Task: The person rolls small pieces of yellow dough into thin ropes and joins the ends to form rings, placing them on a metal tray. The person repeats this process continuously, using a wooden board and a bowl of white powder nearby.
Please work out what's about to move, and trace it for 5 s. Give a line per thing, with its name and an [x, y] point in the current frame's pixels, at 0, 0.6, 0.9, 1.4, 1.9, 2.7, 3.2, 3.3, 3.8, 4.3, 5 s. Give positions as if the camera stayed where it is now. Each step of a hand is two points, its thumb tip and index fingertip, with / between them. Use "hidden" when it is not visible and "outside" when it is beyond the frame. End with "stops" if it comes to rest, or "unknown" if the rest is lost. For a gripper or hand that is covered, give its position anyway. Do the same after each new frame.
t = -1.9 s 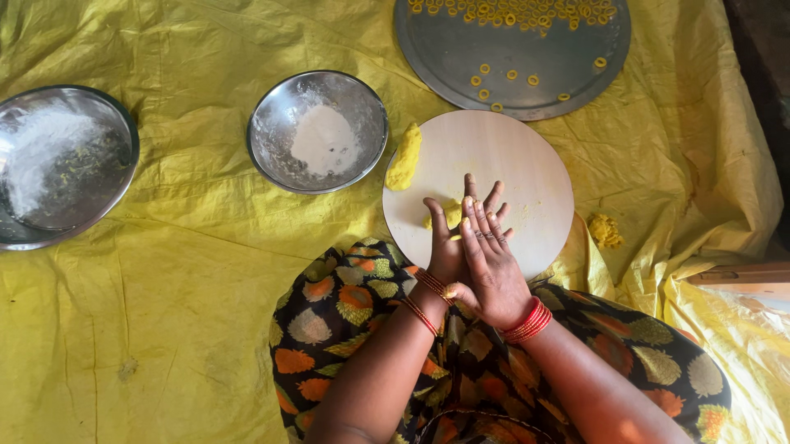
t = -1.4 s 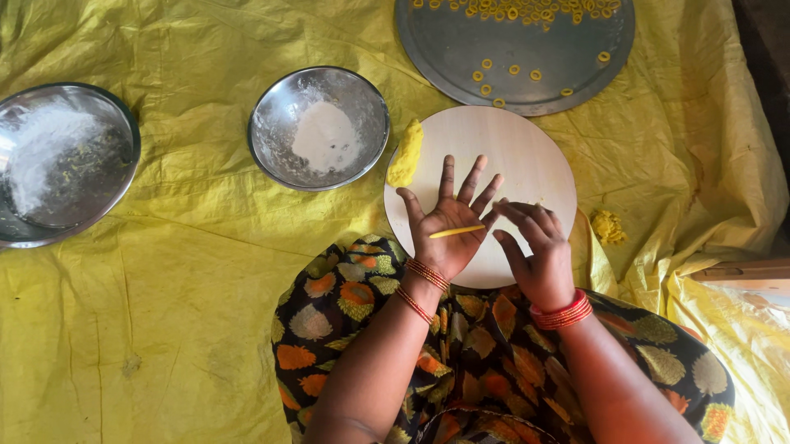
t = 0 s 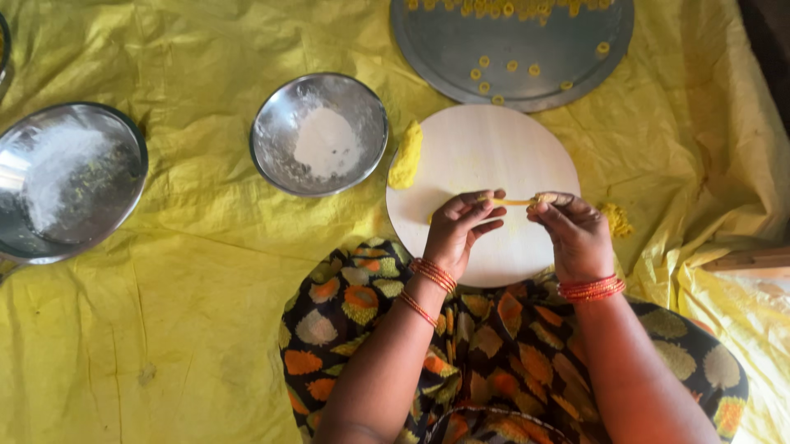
yellow dough rope/ring: [515, 202] [516, 212] [514, 216] [513, 225] [506, 233] [507, 236] [503, 232] [501, 235] [504, 225] stops
left hand: [485, 205]/[491, 195] [489, 205]/[496, 197] [491, 206]/[492, 197] [500, 214]/[508, 211] [502, 226]/[506, 226] [500, 225]/[506, 228] [502, 218]/[504, 227] [504, 225]/[506, 227] [493, 213]/[501, 214] [501, 223]/[503, 215] [498, 221]/[500, 217]
right hand: [545, 207]/[542, 199] [548, 206]/[544, 198] [541, 211]/[543, 191] [528, 216]/[529, 201] [517, 226]/[513, 214] [515, 232]/[517, 221] [511, 230]/[522, 209] [511, 229]/[523, 208] [518, 226]/[514, 207] stops

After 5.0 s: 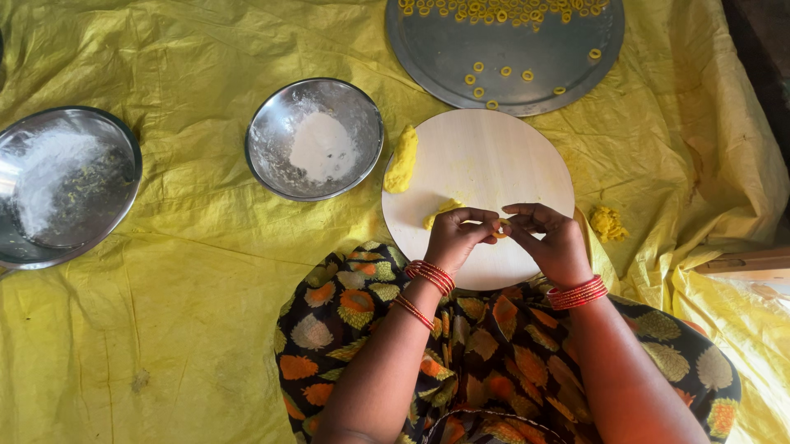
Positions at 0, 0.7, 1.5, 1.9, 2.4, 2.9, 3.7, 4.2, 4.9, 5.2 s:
right hand: [508, 231]/[507, 210] [509, 231]/[508, 209] [508, 230]/[507, 204] [511, 230]/[508, 212] [514, 230]/[511, 217] [508, 233]/[503, 222] [514, 226]/[526, 195] [508, 231]/[515, 199] [508, 231]/[514, 199] [511, 227]/[520, 195]

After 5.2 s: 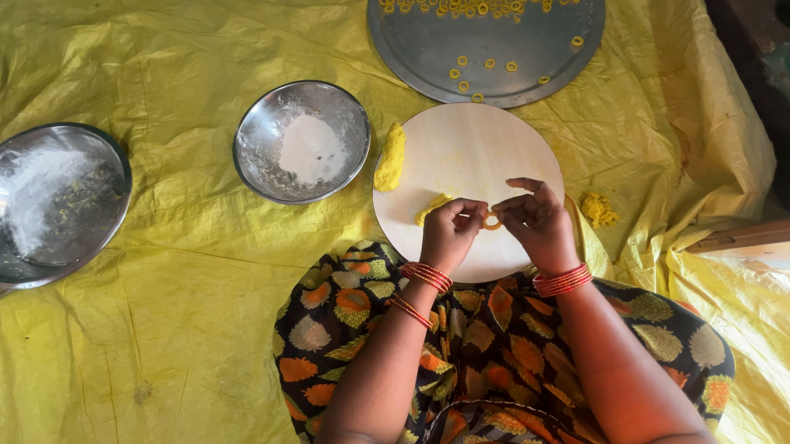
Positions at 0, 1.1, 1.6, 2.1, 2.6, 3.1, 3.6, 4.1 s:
yellow dough rope/ring: [491, 221] [493, 220] [490, 223] [485, 221] [483, 224] [490, 154] [498, 73] [498, 73]
left hand: [484, 212]/[486, 208] [490, 217]/[488, 206] [489, 220]/[486, 210] [483, 215]/[482, 206] [501, 221]/[492, 202] [450, 189]/[439, 175] [444, 183]/[432, 168] [447, 231]/[440, 202]
right hand: [502, 216]/[509, 184] [503, 215]/[511, 181] [499, 220]/[508, 183] [506, 209]/[510, 187] [511, 197]/[485, 205] [536, 54]/[536, 72] [494, 200]/[493, 191] [460, 220]/[456, 191]

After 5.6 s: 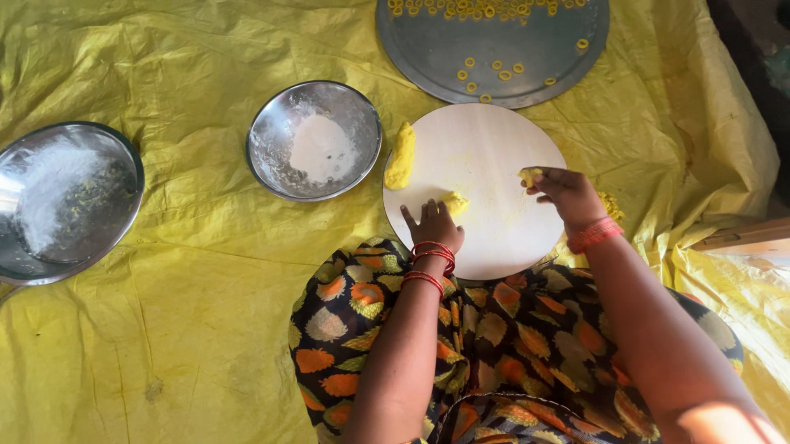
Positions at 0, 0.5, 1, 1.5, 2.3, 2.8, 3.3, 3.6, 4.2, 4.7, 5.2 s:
small yellow dough piece: [530, 176] [519, 194] [491, 209] [461, 226] [481, 212] [475, 211] [461, 235] [489, 210] [497, 225] [456, 185] [438, 175]
left hand: [458, 228]/[438, 200] [489, 196]/[478, 174] [443, 184]/[446, 153] [419, 205]/[415, 156] [432, 212]/[449, 164] [433, 201]/[439, 160] [433, 181]/[443, 167] [473, 188]/[485, 192] [501, 221]/[504, 227] [448, 173]/[460, 177] [440, 179]/[441, 173]
right hand: [531, 174]/[525, 172] [529, 197]/[526, 194] [475, 250]/[470, 206] [470, 272]/[468, 211] [475, 238]/[494, 177] [475, 248]/[488, 181] [464, 240]/[464, 229] [493, 216]/[491, 200] [511, 219]/[505, 216] [515, 189]/[507, 181] [464, 235]/[450, 202]

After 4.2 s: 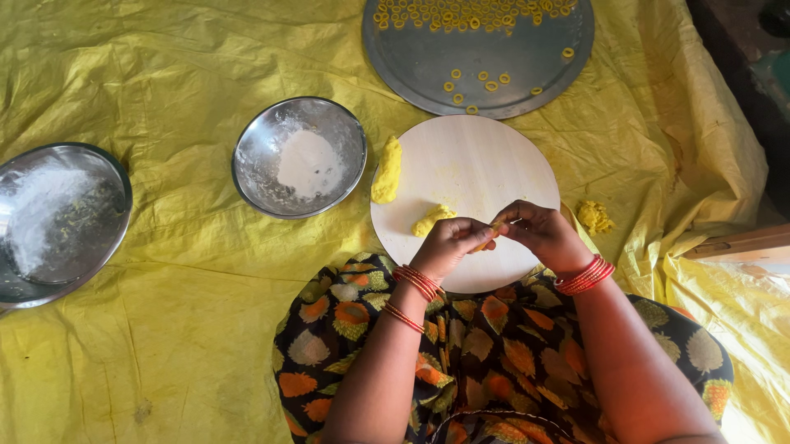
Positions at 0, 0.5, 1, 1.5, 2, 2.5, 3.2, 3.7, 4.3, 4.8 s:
small yellow dough piece: [486, 237] [444, 196] [426, 188] [428, 197] [474, 208] [486, 217] hidden hidden hidden [419, 231]
left hand: [491, 232]/[494, 238] [435, 185]/[448, 188] [427, 191]/[429, 185] [421, 189]/[428, 180] [477, 207]/[476, 192] [469, 212]/[456, 187] [426, 220]/[442, 171] [419, 215]/[435, 168] [376, 209]/[396, 170] [346, 208]/[384, 164]
right hand: [500, 230]/[495, 227] [506, 198]/[498, 190] [455, 245]/[441, 212] [438, 238]/[442, 208] [496, 224]/[493, 209] [486, 219]/[488, 204] [469, 262]/[480, 190] [469, 277]/[472, 200] [442, 306]/[442, 230] [465, 302]/[444, 237]

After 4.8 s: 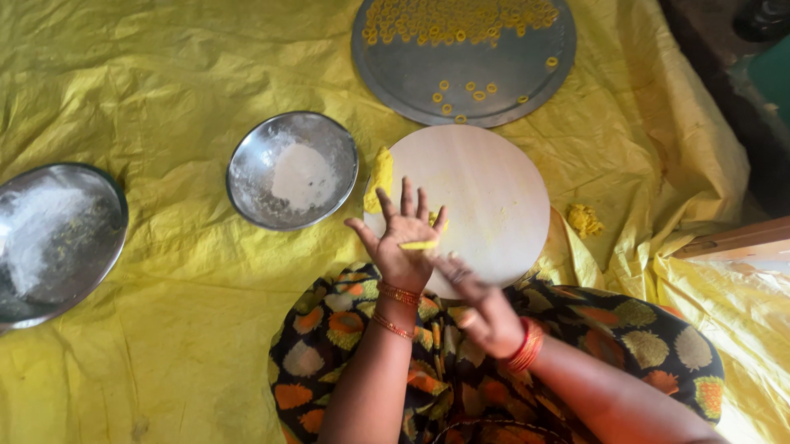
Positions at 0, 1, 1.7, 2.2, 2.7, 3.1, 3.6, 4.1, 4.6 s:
small yellow dough piece: [417, 245] [431, 243] [430, 259] [426, 233] [422, 209] [419, 191] [426, 207] [466, 217] [449, 226]
left hand: [345, 225]/[382, 180] [370, 224]/[422, 183] [371, 213]/[416, 176] [469, 241]/[471, 244] [468, 237]/[467, 245] [424, 196]/[421, 190] [417, 198]/[428, 187] [441, 209]/[458, 198] [408, 217]/[408, 173]
right hand: [465, 318]/[442, 252] [437, 322]/[450, 231] [450, 262]/[446, 248] [481, 244]/[475, 236] [503, 229]/[493, 220] [483, 232]/[472, 182] [457, 224]/[453, 206] [468, 226]/[469, 213] [450, 290]/[447, 226]

